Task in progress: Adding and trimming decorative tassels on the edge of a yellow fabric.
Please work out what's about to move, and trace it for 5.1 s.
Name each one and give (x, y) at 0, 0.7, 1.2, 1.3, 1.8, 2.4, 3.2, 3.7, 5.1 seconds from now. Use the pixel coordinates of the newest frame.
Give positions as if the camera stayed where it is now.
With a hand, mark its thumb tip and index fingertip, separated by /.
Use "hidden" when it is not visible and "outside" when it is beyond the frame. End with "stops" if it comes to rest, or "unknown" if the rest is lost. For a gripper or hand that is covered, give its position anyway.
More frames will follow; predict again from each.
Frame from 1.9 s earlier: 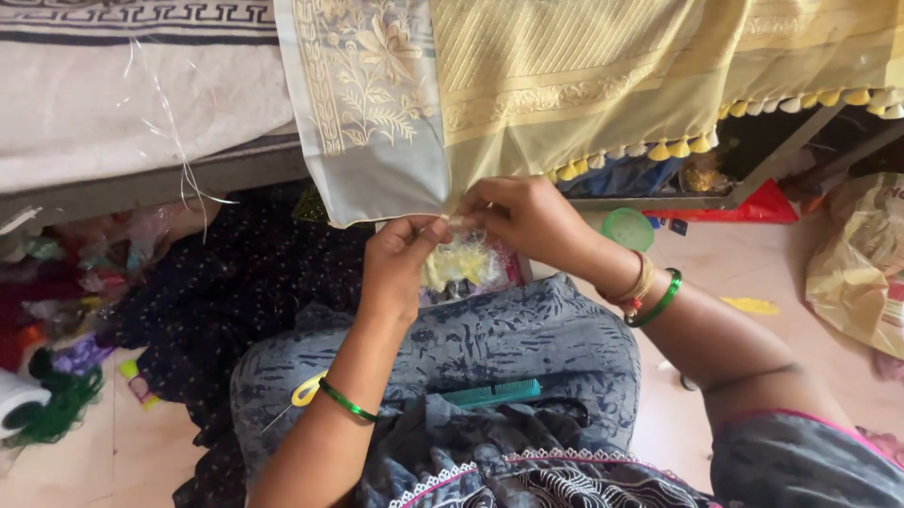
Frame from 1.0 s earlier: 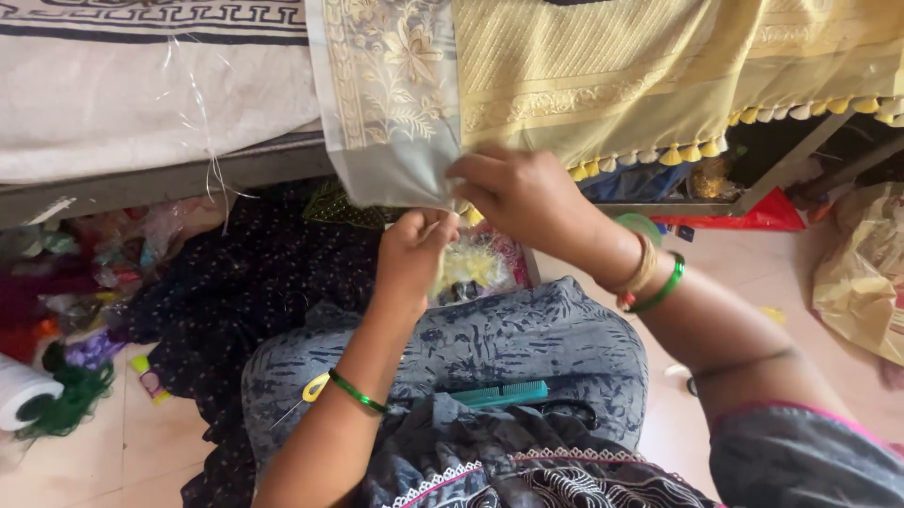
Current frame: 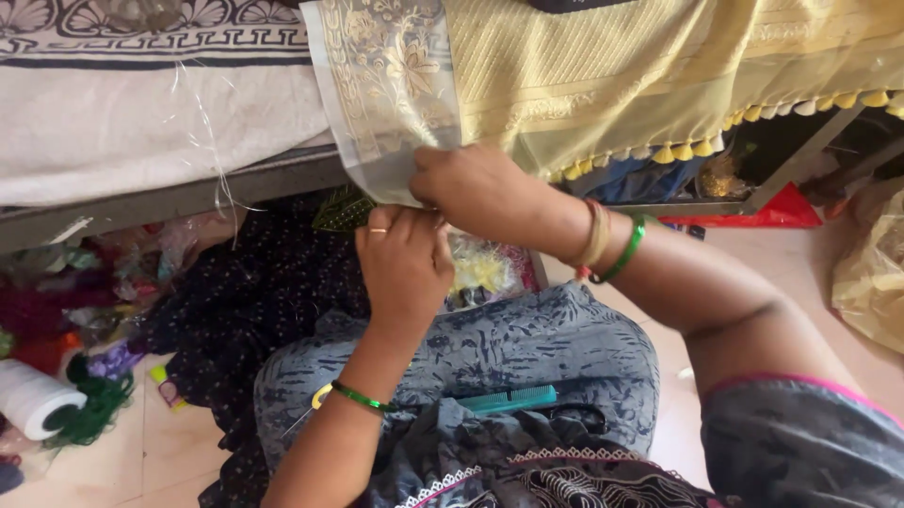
yellow fabric with grey border and tassels: (562, 85) (552, 95) (539, 106) (539, 107) (552, 97) (545, 104) (544, 103) (555, 99) (565, 98)
cream thread bundle: (443, 270) (457, 253) (456, 257) (456, 258) (452, 264) (449, 271) hidden hidden (457, 257)
left hand: (443, 227)/(438, 215) (452, 232)/(443, 228) (428, 204)/(436, 220) (447, 215)/(451, 233) (448, 239)/(441, 237) (455, 245)/(451, 237) (441, 244)/(439, 235) (458, 250)/(457, 244) (435, 217)/(432, 222)
right hand: (442, 211)/(436, 199) (462, 221)/(457, 225) (464, 222)/(465, 225) (465, 222)/(464, 225) (457, 229)/(461, 226) (478, 244)/(466, 240) (458, 240)/(448, 225) (467, 206)/(465, 198) (493, 228)/(471, 219)

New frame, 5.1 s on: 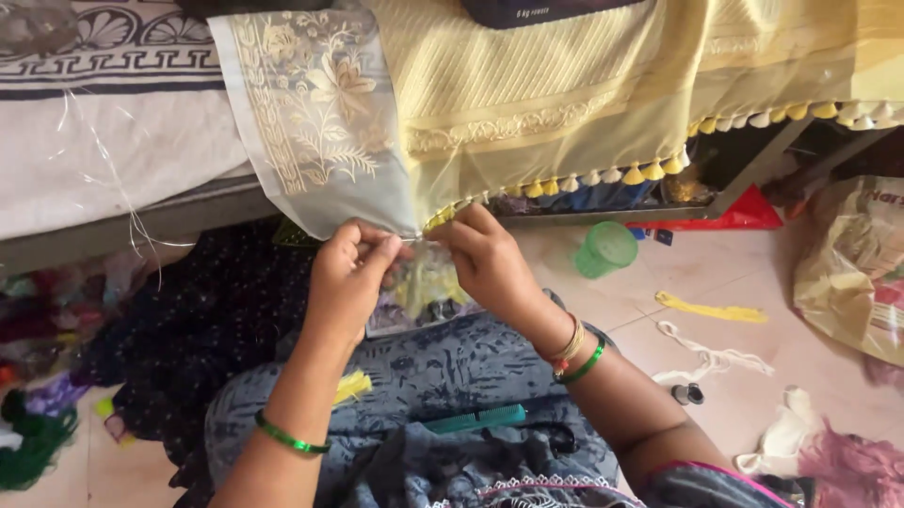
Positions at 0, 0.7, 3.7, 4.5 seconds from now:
yellow fabric with grey border and tassels: (520, 113) (514, 111) (479, 138) (493, 146)
black-handled scissors: (545, 435) (545, 435) (545, 435) (576, 448)
cream thread bundle: (420, 277) (413, 278) (388, 258) (392, 263)
left hand: (396, 236)/(392, 241) (408, 240)/(404, 238) (376, 281)/(376, 274) (372, 233)/(374, 235)
right hand: (455, 245)/(431, 238) (426, 238)/(414, 204) unknown

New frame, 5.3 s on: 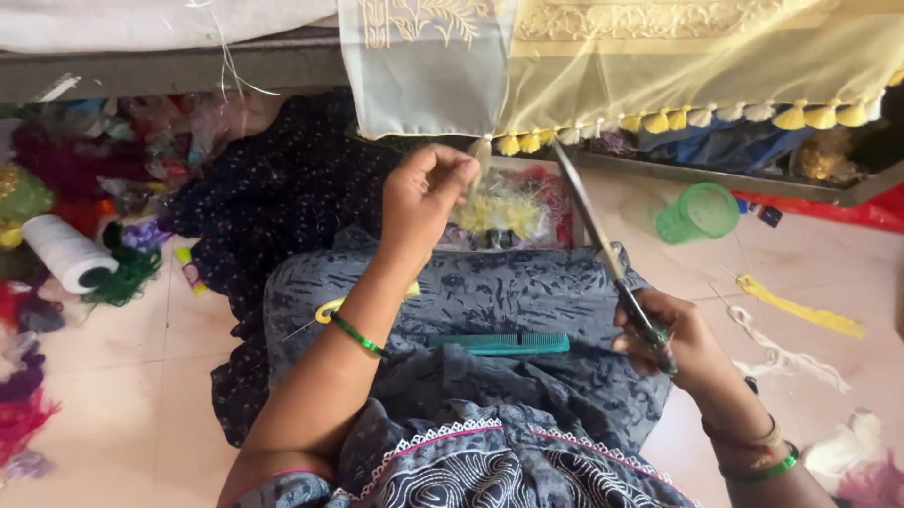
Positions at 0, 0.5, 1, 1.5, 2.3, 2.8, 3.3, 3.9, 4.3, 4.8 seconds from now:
yellow fabric with grey border and tassels: (614, 35) (603, 40) (602, 32) (627, 66) (627, 66) (627, 66) (627, 66) (627, 66) (636, 51) (641, 39)
black-handled scissors: (621, 282) (573, 262) (626, 242) (579, 184) (603, 376) (601, 387) (599, 397) stops
cream thread bundle: (476, 172) (474, 199) (471, 174) (478, 186) (438, 303) (433, 318) (543, 235) (652, 225) (529, 247) (490, 227)
left hand: (469, 164)/(468, 165) (457, 164)/(453, 168) (481, 135)/(482, 130) (485, 157)/(494, 156) (441, 343)/(451, 352) (419, 364)/(430, 371) (492, 246)/(484, 237) (507, 265)/(509, 263) (486, 168)/(489, 160) (489, 185)/(492, 173)
right hand: (621, 336)/(625, 322) (591, 325)/(595, 316) (642, 309)/(656, 279) (612, 251)/(647, 208) (625, 391)/(619, 372) (462, 268)/(453, 265) (625, 216)/(624, 194) (869, 169)/(895, 149) (526, 202)/(524, 198) (520, 192)/(517, 185)

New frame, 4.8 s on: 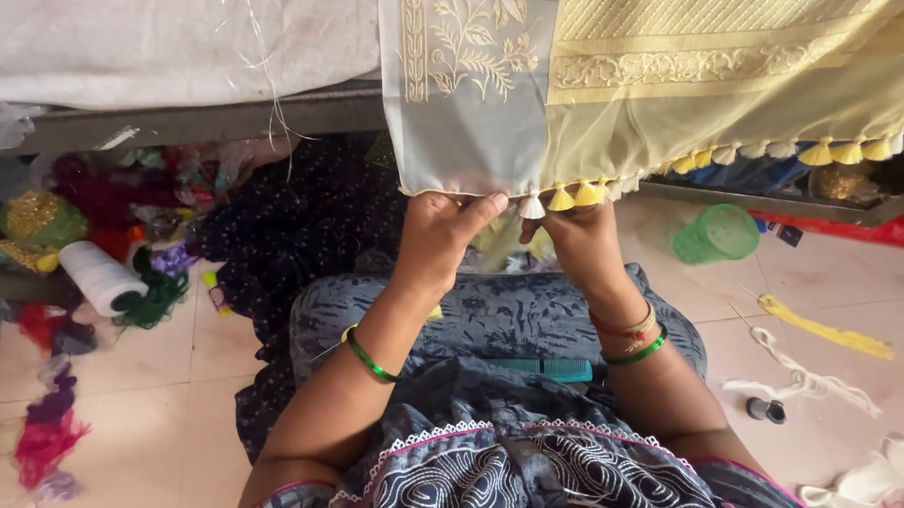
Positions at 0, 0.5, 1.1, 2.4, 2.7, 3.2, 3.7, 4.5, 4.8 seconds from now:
yellow fabric with grey border and tassels: (643, 59) (643, 55) (652, 63) (633, 91) (626, 81) (632, 62) (640, 68) (645, 82) (648, 81)
cream thread bundle: (503, 243) (514, 234) (504, 236) (609, 227) (491, 281) (488, 222) (497, 239) (486, 243) (492, 254)
left hand: (500, 203)/(502, 191) (498, 190)/(510, 196) (483, 186)/(510, 191) (504, 215)/(504, 205) (496, 213)/(508, 213) (474, 214)/(476, 202) (498, 203)/(506, 203) (498, 203)/(498, 194) (498, 207)/(498, 195)
right hand: (531, 208)/(528, 201) (555, 198)/(564, 194) (549, 166)/(541, 172) unknown

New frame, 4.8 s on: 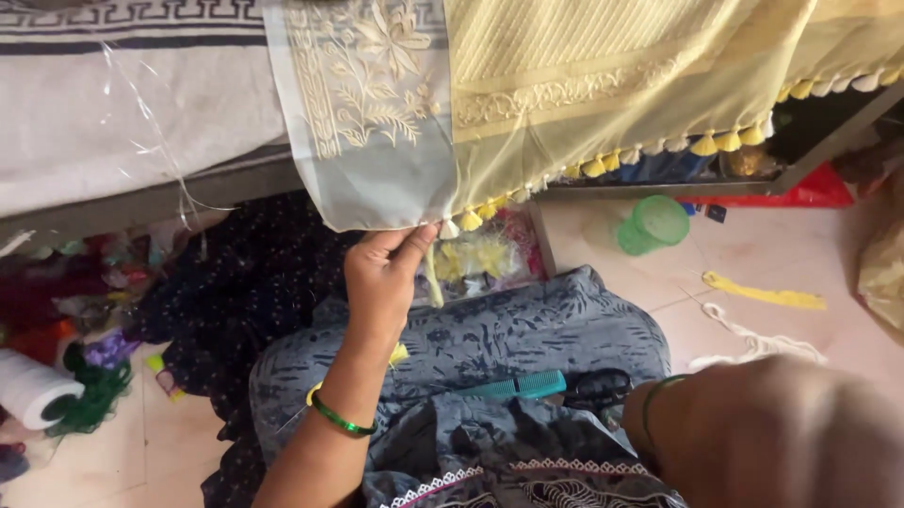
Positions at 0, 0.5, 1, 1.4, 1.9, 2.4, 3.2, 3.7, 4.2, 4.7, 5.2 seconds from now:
yellow fabric with grey border and tassels: (558, 85) (560, 77) (538, 66) (532, 67) (530, 71) (538, 73) (548, 72) (570, 59) (567, 59) (570, 76) (550, 58)
cream thread bundle: (432, 277) (435, 271) (438, 265) (453, 250) (439, 264) (439, 269) (425, 282) (424, 279) (424, 277) (428, 262) (432, 247)
left hand: (431, 228)/(429, 216) (440, 224)/(442, 214) (428, 211)/(441, 208) (433, 210)/(450, 206) (427, 210)/(440, 207) (430, 209)/(441, 209) (444, 231)/(454, 219) (425, 213)/(427, 202) (428, 218)/(434, 216) (421, 226)/(419, 222) (429, 213)/(434, 207)
right hand: outside (640, 438)/(630, 453) (460, 275)/(457, 275) (517, 254)/(509, 257) (505, 266)/(506, 262) (513, 314)/(494, 250) (464, 193)/(459, 183) (410, 175)/(404, 171) (435, 225)/(427, 203) (414, 209)/(397, 208) (448, 208)/(449, 197)

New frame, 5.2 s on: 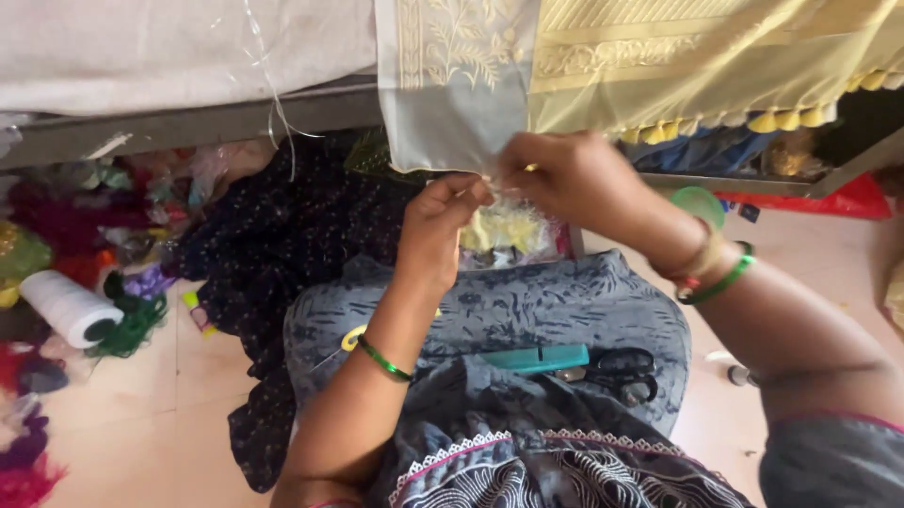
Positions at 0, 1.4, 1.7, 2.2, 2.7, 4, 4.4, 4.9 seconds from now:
yellow fabric with grey border and tassels: (629, 49) (614, 68) (621, 65) (622, 64) (628, 67) (631, 61) (628, 66) (620, 69)
cream thread bundle: (479, 229) (472, 226) (487, 223) (486, 239) (480, 237) (493, 235) (499, 238) (489, 231)
left hand: (480, 194)/(485, 189) (468, 187)/(464, 190) (473, 191)/(466, 183) (487, 207)/(482, 198) (475, 209)/(474, 206) (469, 203)/(499, 167) (476, 190)/(468, 188) (473, 191)/(473, 194)
right hand: (508, 188)/(510, 177) (493, 185)/(492, 192) (495, 186)/(497, 189) (505, 206)/(500, 196) (501, 210)/(488, 193) (513, 200)/(512, 192) (524, 199)/(510, 189) (525, 203)/(510, 192)

